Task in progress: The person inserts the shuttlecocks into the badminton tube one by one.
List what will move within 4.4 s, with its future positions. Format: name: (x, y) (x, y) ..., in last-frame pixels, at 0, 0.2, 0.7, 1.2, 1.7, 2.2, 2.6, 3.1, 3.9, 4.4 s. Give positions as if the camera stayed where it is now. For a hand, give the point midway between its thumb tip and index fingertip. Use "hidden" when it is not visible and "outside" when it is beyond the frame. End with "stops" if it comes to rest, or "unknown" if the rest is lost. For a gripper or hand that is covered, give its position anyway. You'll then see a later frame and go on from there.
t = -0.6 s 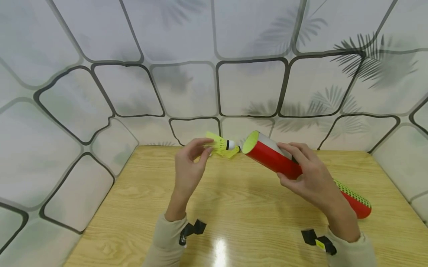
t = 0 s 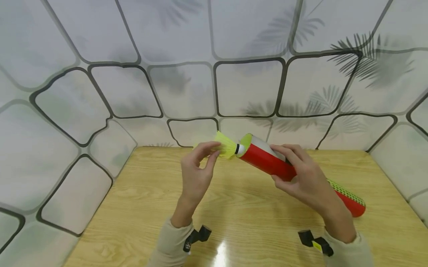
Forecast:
yellow shuttlecock: (228, 146) (231, 148) (235, 149) (238, 147) (239, 146) hidden hidden hidden hidden hidden
left hand: (220, 149) (225, 150) (232, 154) (238, 157) (240, 157) (239, 155) (215, 145) (197, 143) (198, 153) (199, 158)

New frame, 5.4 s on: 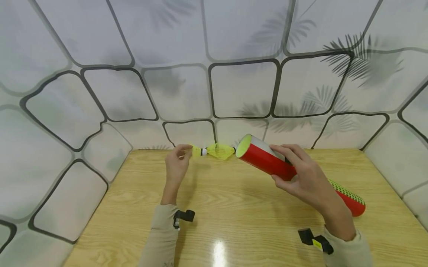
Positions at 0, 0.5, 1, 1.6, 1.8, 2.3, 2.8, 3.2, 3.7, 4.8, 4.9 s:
red badminton tube: (290, 171) (290, 170) (289, 171) (285, 172) (284, 173) (281, 174) (280, 174) (281, 174) (281, 173) (289, 170) (290, 170)
yellow shuttlecock: (197, 151) (195, 143) (202, 142) (216, 147) (220, 149) (229, 152) (230, 151) (233, 149) hidden hidden hidden
left hand: (192, 150) (191, 143) (195, 143) (209, 149) (214, 151) (224, 156) (231, 159) (235, 159) (235, 160) (220, 152) (219, 153)
right hand: (273, 163) (272, 163) (271, 163) (267, 164) (266, 165) (263, 167) (262, 167) (263, 167) (263, 166) (273, 163) (273, 163)

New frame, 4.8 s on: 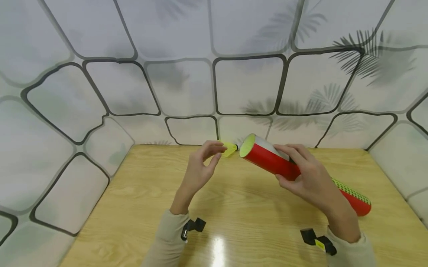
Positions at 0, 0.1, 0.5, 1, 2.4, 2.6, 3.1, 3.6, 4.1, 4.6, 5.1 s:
red badminton tube: (294, 170) (294, 170) (298, 168) (303, 166) (304, 168) (303, 167) (302, 168) (295, 170) (291, 171) stops
yellow shuttlecock: (230, 149) (230, 149) (230, 149) (232, 147) (236, 148) (231, 145) (220, 139) (226, 138) (238, 145) (243, 145) (246, 143)
left hand: (223, 150) (222, 150) (223, 148) (232, 149) (231, 146) (226, 144) (214, 139) (218, 142) (230, 147) (241, 154) (245, 155)
right hand: (277, 162) (277, 162) (282, 160) (287, 158) (288, 158) (287, 159) (286, 159) (279, 162) (274, 163) stops

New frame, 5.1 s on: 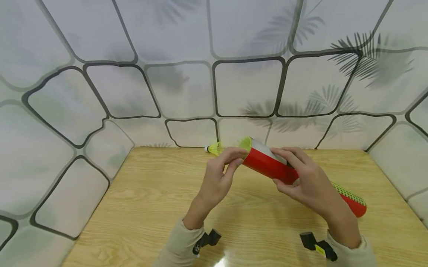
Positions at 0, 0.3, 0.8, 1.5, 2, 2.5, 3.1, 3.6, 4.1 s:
red badminton tube: (292, 174) (292, 174) (294, 173) (310, 169) (312, 168) (312, 168) (312, 169) (309, 169) (301, 170)
yellow shuttlecock: (214, 149) (214, 149) (214, 149) (214, 149) (218, 151) (205, 152) (209, 148) (211, 139) (213, 141)
left hand: (245, 157) (244, 157) (238, 151) (231, 147) (216, 148) (204, 151) (202, 146) (202, 138) (206, 140)
right hand: (273, 166) (273, 166) (276, 165) (294, 159) (297, 158) (295, 159) (296, 159) (292, 160) (285, 163)

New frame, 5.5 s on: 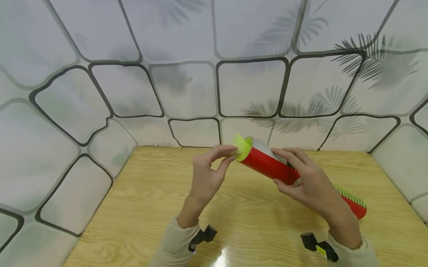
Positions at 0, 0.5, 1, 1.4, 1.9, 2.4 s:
red badminton tube: (293, 174) (291, 174) (292, 175) (291, 175) (283, 174) (297, 193)
left hand: (237, 153) (238, 155) (244, 158) (244, 160) (233, 155) (210, 150)
right hand: (274, 166) (272, 167) (273, 167) (272, 168) (264, 166) (258, 171)

